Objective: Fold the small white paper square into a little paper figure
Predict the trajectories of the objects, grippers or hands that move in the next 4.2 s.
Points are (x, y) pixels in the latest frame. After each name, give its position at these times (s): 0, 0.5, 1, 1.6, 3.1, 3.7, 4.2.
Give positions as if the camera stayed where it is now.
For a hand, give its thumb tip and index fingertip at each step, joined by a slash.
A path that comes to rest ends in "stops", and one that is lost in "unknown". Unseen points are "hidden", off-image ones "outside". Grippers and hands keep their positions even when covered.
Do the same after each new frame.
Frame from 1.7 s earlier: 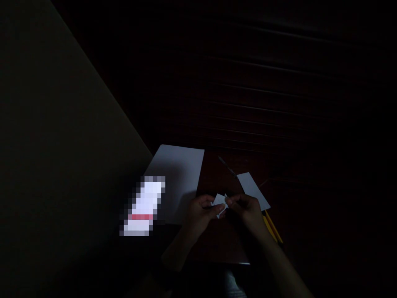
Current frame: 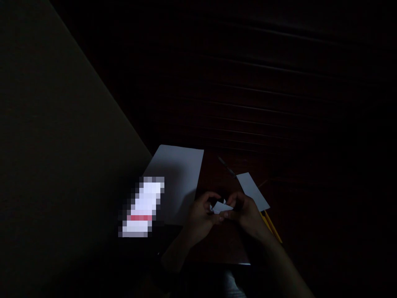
left hand: (225, 216)/(221, 199) (224, 216)/(218, 196) (221, 209)/(219, 201) (220, 208)/(219, 202) (220, 203)/(220, 198) (218, 200)/(219, 194) (216, 198)/(216, 193)
right hand: (225, 212)/(229, 205) (226, 209)/(229, 191) (227, 207)/(225, 200) (227, 211)/(225, 203) (228, 202)/(227, 201) (227, 200)/(225, 200) (226, 200)/(223, 200)

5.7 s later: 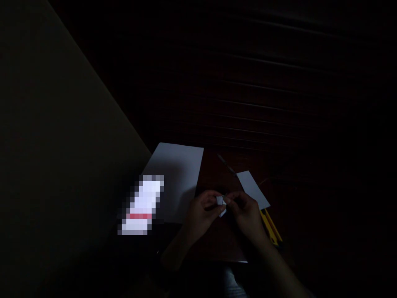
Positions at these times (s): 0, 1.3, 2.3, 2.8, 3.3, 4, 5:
left hand: (224, 206)/(221, 197) (223, 205)/(219, 196) (218, 198)/(217, 194) (220, 200)/(218, 191) (222, 203)/(219, 201) (221, 202)/(219, 197) (223, 210)/(219, 199)
right hand: (228, 198)/(227, 199) (229, 200)/(233, 200) (226, 200)/(230, 197) (224, 205)/(234, 199) (220, 214)/(225, 199) (217, 219)/(219, 195) (216, 224)/(216, 198)

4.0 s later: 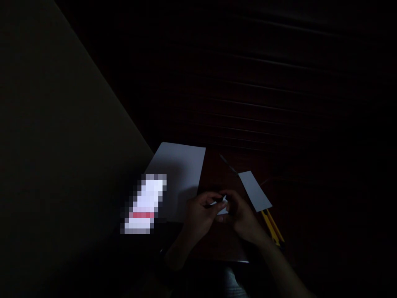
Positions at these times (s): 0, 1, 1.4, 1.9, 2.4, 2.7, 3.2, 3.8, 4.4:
left hand: (224, 202)/(221, 197) (225, 210)/(221, 199) (226, 207)/(223, 197) (227, 206)/(225, 205) (220, 200)/(223, 197) (219, 200)/(223, 199) (220, 198)/(222, 198) (218, 210)/(223, 203) (224, 207)/(226, 208)
right hand: (219, 219)/(221, 195) (218, 223)/(218, 198) (220, 222)/(221, 194) (225, 224)/(224, 193) (231, 206)/(225, 203) (231, 206)/(226, 206) (230, 205)/(228, 206) (227, 215)/(229, 209) (232, 211)/(228, 206)

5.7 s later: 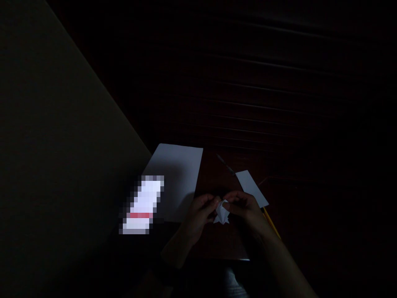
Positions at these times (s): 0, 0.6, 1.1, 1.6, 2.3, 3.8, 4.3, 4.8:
small folded white paper figure: (222, 212) (223, 212) (222, 208) (224, 206) (232, 226) (233, 249) (231, 239) (227, 226)
left hand: (219, 200)/(219, 205) (221, 200)/(220, 205) (225, 212)/(227, 208) (225, 210)/(228, 207) (228, 226)/(226, 221) (229, 247)/(226, 237) (229, 240)/(227, 232) (226, 227)/(223, 222)
right hand: (226, 205)/(226, 200) (226, 203)/(226, 198) (226, 206)/(224, 204) (227, 207)/(226, 200) (231, 218)/(228, 214) (239, 246)/(232, 240) (232, 241)/(230, 235) (231, 220)/(226, 219)

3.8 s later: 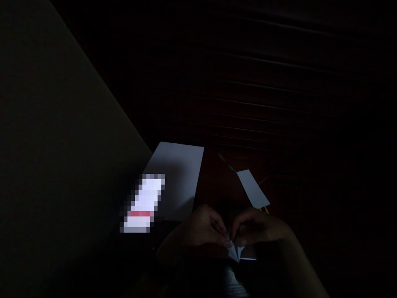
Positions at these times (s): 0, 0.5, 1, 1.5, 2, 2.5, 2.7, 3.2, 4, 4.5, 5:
small folded white paper figure: (234, 249) (232, 239) (229, 226) (226, 213) (226, 213) (225, 212) (227, 213) (224, 209) (222, 208) (220, 204) (219, 202)
left hand: (231, 247)/(227, 237) (231, 240)/(228, 232) (228, 226)/(225, 222) (225, 213)/(222, 211) (224, 212)/(220, 210) (224, 212)/(221, 210) (225, 213)/(221, 211) (225, 213)/(222, 210) (224, 211)/(220, 208) (223, 206)/(220, 204) (222, 208)/(221, 205)
right hand: (240, 246)/(233, 240) (234, 241)/(231, 235) (232, 220)/(227, 219) (226, 206)/(225, 201) (227, 206)/(224, 203) (226, 208)/(225, 205) (228, 209)/(225, 206) (227, 206)/(225, 204) (229, 202)/(229, 200) (228, 201)/(223, 202) (226, 204)/(223, 201)

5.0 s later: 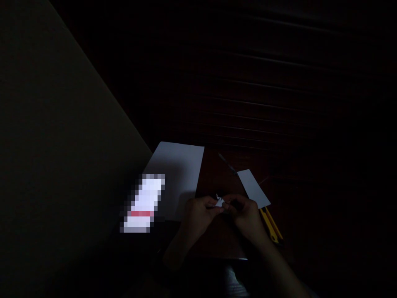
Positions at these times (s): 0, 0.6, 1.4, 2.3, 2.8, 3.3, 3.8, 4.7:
small folded white paper figure: (220, 202) (225, 212) (224, 211) (221, 205) (223, 204) (220, 195) (219, 196) (222, 200)
left hand: (223, 208)/(221, 205) (223, 207)/(224, 211) (222, 206)/(223, 212) (221, 202)/(222, 205) (222, 202)/(224, 205) (217, 194)/(212, 184) (218, 197)/(218, 186) (217, 197)/(218, 192)
right hand: (226, 204)/(223, 200) (229, 205)/(229, 202) (229, 210)/(226, 203) (228, 201)/(226, 197) (227, 199)/(229, 194) (229, 197)/(224, 192) (229, 199)/(223, 196) (230, 195)/(225, 201)

